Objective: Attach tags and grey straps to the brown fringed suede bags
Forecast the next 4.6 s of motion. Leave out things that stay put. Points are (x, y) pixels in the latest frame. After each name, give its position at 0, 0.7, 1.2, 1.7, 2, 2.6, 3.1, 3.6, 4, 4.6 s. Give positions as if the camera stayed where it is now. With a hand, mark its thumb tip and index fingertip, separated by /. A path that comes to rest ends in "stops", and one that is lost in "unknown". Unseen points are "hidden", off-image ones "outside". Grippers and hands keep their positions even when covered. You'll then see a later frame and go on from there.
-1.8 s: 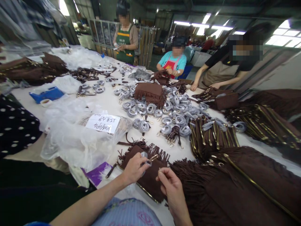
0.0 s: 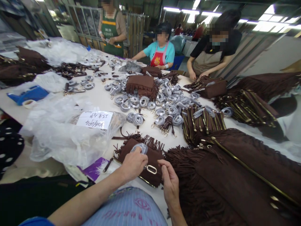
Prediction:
coiled grey strap with metal clasps: (140, 150) (160, 179) (170, 192) (165, 193) (163, 189) (149, 182) (145, 187) (147, 188) (156, 188) (156, 186)
left hand: (146, 160)/(145, 167) (142, 161)/(145, 163) (165, 201)/(172, 190) (166, 192)/(173, 186) (160, 186)/(169, 186) (151, 179)/(157, 174) (150, 190)/(150, 195) (151, 192)/(156, 194) (159, 197)/(165, 190) (162, 182)/(160, 188)

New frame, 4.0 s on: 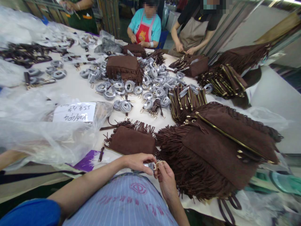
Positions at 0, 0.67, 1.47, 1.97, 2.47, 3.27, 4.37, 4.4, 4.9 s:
coiled grey strap with metal clasps: (150, 166) (149, 165) (148, 174) (142, 168) (142, 163) stops
small brown fringed suede bag: (132, 141) (132, 141) (134, 143) (135, 141) (134, 138) (137, 136) stops
left hand: (152, 173)/(157, 167) (154, 161)/(153, 166) (134, 154)/(136, 153) (139, 143)/(138, 144) (142, 153)/(143, 153) (140, 150)/(144, 146) (141, 144)/(146, 146) (141, 144)/(147, 145) (148, 146)/(151, 145)
right hand: (160, 163)/(158, 168) (160, 166)/(160, 163) (155, 172)/(152, 176) (145, 159)/(144, 162) (147, 154)/(147, 158) (150, 150)/(147, 151) stops

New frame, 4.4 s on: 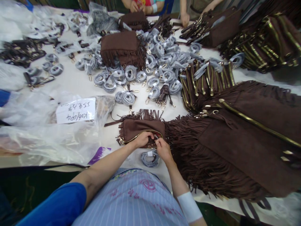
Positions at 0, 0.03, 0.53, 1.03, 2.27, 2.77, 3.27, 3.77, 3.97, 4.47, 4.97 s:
left hand: (147, 139)/(154, 140) (148, 139)/(154, 140) (155, 141)/(158, 139) (152, 139)/(158, 138) (157, 152)/(154, 153) (160, 152)/(155, 153) (158, 149)/(156, 150) (155, 148)/(156, 150) (156, 149)/(156, 151) (154, 148)/(155, 151) (154, 147)/(157, 148)

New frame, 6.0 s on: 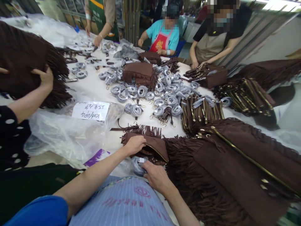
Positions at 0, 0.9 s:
left hand: (144, 145)/(145, 147) (118, 162)/(118, 165)

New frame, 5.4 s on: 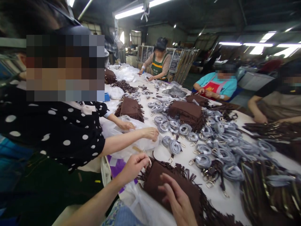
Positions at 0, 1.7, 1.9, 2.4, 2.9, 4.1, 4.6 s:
small brown fringed suede bag: (169, 188) (172, 182) (175, 185) (171, 187) (170, 187) stops
brown paper tag with white string: (138, 149) hidden outside outside outside outside outside
left hand: (150, 160)/(147, 167) (187, 213)/(193, 216) (184, 208)/(193, 212) (180, 210)/(191, 214) (187, 219)/(193, 224) outside outside

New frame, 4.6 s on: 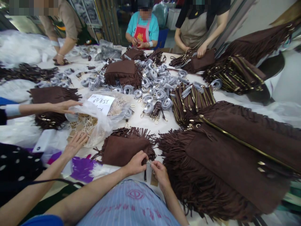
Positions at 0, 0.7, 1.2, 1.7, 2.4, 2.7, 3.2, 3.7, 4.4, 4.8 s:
brown paper tag with white string: (154, 179) (153, 179) (153, 176) (154, 175) (154, 175) (153, 174) (152, 176) (157, 170) (151, 160) (150, 162)
left hand: (144, 166)/(147, 162) (147, 160)/(148, 164) (148, 151)/(148, 153) (150, 158)/(151, 159) (148, 155)/(148, 159) (150, 156)/(149, 160) (149, 156)/(148, 158) (147, 153)/(145, 154) (149, 161)/(153, 155) (150, 164)/(153, 156)
right hand: (150, 164)/(151, 166) (147, 161)/(147, 163) (151, 160)/(150, 159) (151, 159)/(150, 163) (153, 159)/(152, 163) (151, 159)/(151, 162) (155, 160)/(154, 162) (156, 168)/(156, 163) (149, 161)/(147, 162) (145, 166)/(146, 163)

